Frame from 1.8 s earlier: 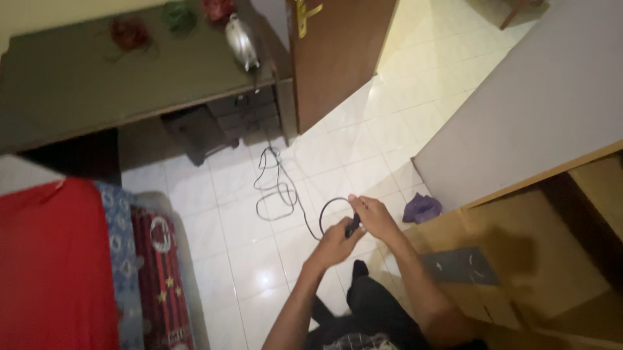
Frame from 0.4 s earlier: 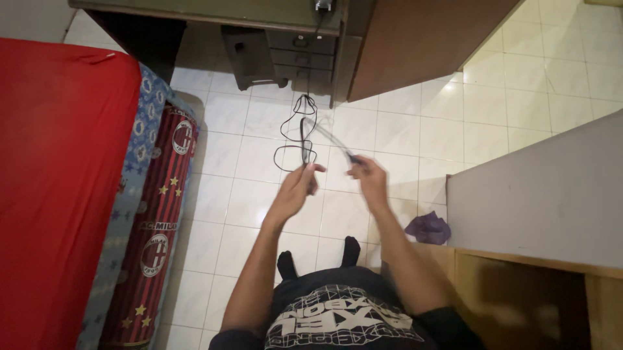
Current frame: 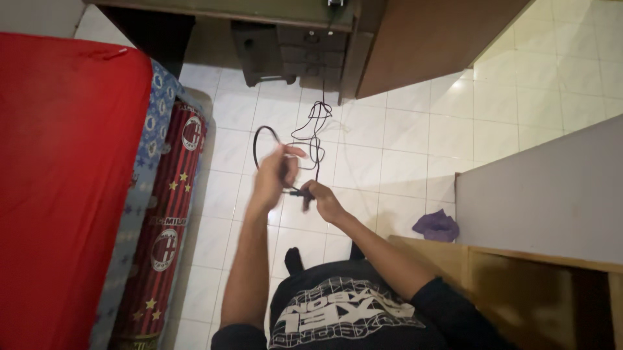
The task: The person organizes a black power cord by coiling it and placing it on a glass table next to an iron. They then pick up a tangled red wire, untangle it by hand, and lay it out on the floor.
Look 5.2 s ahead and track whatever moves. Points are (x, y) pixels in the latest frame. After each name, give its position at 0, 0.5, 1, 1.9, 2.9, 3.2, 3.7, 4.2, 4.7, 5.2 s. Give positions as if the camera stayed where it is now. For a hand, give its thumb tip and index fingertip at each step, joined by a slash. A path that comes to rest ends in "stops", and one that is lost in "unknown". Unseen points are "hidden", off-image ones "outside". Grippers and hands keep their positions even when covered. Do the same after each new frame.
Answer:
black power cord: (302, 170) (300, 170) (310, 192) (331, 148) (410, 132) (387, 112) (373, 128) (366, 161) (372, 150) (356, 130)
left hand: (278, 143)/(305, 156) (225, 163)/(244, 172) (266, 122)/(272, 128) (303, 166)/(282, 161) (394, 131)/(405, 137) (409, 125)/(416, 129) (391, 139)/(392, 145) (391, 148)/(386, 167) (398, 128)/(383, 148) (355, 60)/(357, 79)
right hand: (311, 184)/(302, 194) (333, 182)/(324, 196) (384, 221)/(370, 231) (379, 161)/(365, 173) (458, 167)/(455, 164) (402, 170)/(398, 169) (382, 159)/(382, 165) (399, 145)/(399, 148) (400, 148)/(401, 137) (417, 153)/(416, 153)

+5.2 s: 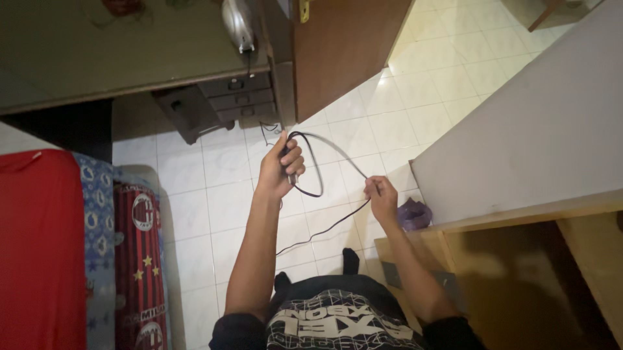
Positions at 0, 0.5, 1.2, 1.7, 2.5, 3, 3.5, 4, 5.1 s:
black power cord: (307, 185) (305, 175) (299, 181) (292, 180) (315, 161) (296, 187) (288, 190) (295, 185) (303, 204)
left hand: (281, 132)/(289, 147) (286, 138)/(304, 159) (269, 137)/(267, 164) (257, 139)/(267, 157) (227, 207)/(222, 214) (255, 177)/(262, 194) (258, 154)/(279, 155) (292, 166)/(301, 164) (275, 169)/(278, 184)
right hand: (368, 182)/(368, 182) (373, 156)/(373, 156) (363, 151)/(359, 150) (356, 155)/(352, 154) (558, 27)/(536, 35) (358, 142)/(359, 155) (343, 204)/(344, 211) (329, 201)/(326, 198) (314, 183)/(312, 180)

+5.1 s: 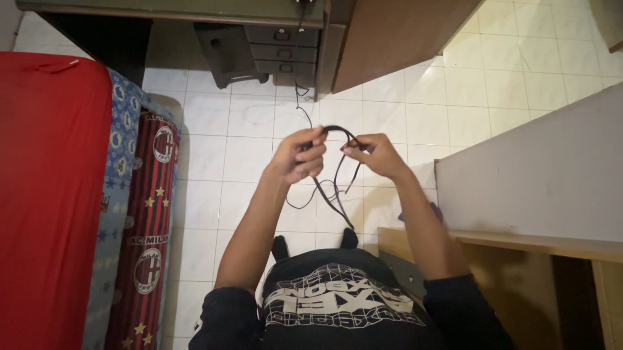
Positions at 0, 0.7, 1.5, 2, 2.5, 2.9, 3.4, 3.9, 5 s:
black power cord: (331, 170) (329, 157) (333, 164) (268, 126) (287, 149) (305, 141) (310, 184) (283, 127) (303, 149)
left hand: (315, 126)/(314, 143) (298, 143)/(294, 154) (314, 122)/(320, 141) (149, 38)/(168, 35) (267, 102)/(271, 123) (321, 140)/(319, 153) (335, 164)/(340, 180) (203, 87)/(204, 113) (302, 131)/(309, 152)
right hand: (345, 152)/(343, 148) (365, 123)/(366, 125) (357, 140)/(360, 146) (359, 168)/(359, 169) (336, 165)/(335, 162) (322, 174)/(321, 172) (329, 184)/(338, 162) (368, 145)/(369, 149) (328, 186)/(324, 180)

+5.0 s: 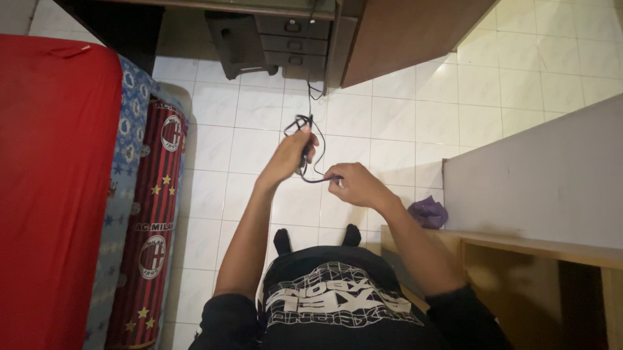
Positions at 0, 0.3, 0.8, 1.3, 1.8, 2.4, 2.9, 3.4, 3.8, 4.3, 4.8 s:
black power cord: (307, 146) (317, 151) (319, 164) (236, 119) (296, 133) (265, 116) (227, 117) (273, 129) (318, 149) (256, 106) (226, 119)
left hand: (306, 128)/(313, 149) (330, 152)/(326, 168) (275, 135)/(287, 148) (194, 83)/(208, 76) (264, 118)/(266, 130) (198, 80)/(199, 96) (172, 86)/(176, 95) (290, 115)/(286, 132) (328, 134)/(315, 167) (184, 92)/(184, 121) (172, 94)/(191, 92)
right hand: (331, 184)/(326, 178) (326, 174)/(331, 159) (358, 163)/(360, 158) (372, 145)/(371, 145) (345, 140)/(343, 138) (353, 167)/(352, 171) (368, 164)/(370, 161) (325, 176)/(325, 172) (325, 160)/(330, 155) (360, 141)/(366, 147) (380, 140)/(366, 149)

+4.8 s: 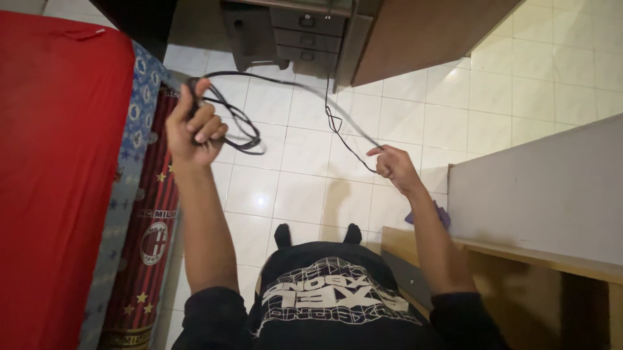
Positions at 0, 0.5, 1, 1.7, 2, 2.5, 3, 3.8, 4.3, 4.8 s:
black power cord: (234, 117) (290, 144) (307, 144) (335, 172) (326, 161) (341, 188) (302, 94) (265, 89) (285, 122) (250, 97)
left hand: (181, 89)/(201, 88) (275, 121)/(273, 141) (338, 152)/(327, 171) (349, 187)/(331, 192) (347, 183)/(346, 188) (333, 154)/(333, 179) (246, 40)/(254, 61) (210, 54)/(234, 71) (258, 91)/(271, 103) (280, 76)/(280, 99)
right hand: (385, 146)/(370, 154) (355, 153)/(352, 154) (321, 189)/(323, 191) (338, 175)/(347, 172) (335, 174)/(346, 171) (347, 146)/(352, 157) (365, 140)/(363, 146) (370, 141)/(367, 145) (345, 122)/(338, 120) (311, 154)/(311, 154)

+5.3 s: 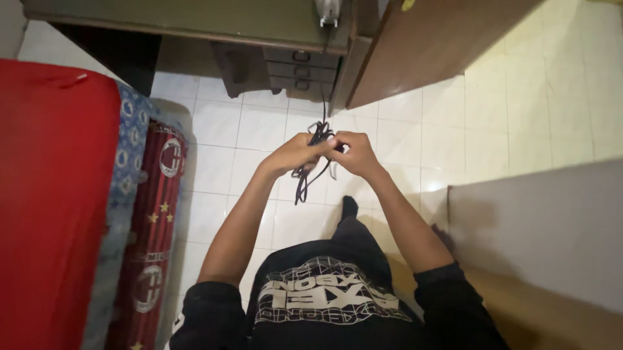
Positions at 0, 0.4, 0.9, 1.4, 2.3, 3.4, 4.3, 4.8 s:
black power cord: (313, 158) (340, 124) (266, 135) (79, 226) (200, 221) (373, 204) (411, 161) (411, 122)
left hand: (332, 140)/(330, 155) (345, 124)/(330, 138) (245, 133)/(242, 142) (12, 236)/(43, 238) (203, 217)/(207, 230) (371, 188)/(399, 195) (398, 126)/(398, 147) (411, 91)/(415, 110)
right hand: (325, 149)/(331, 147) (357, 100)/(358, 108) (317, 96)/(317, 99) (376, 73)/(374, 79) (269, 192)/(271, 153) (422, 231)/(421, 226) (462, 154)/(438, 156) (452, 94)/(433, 105)

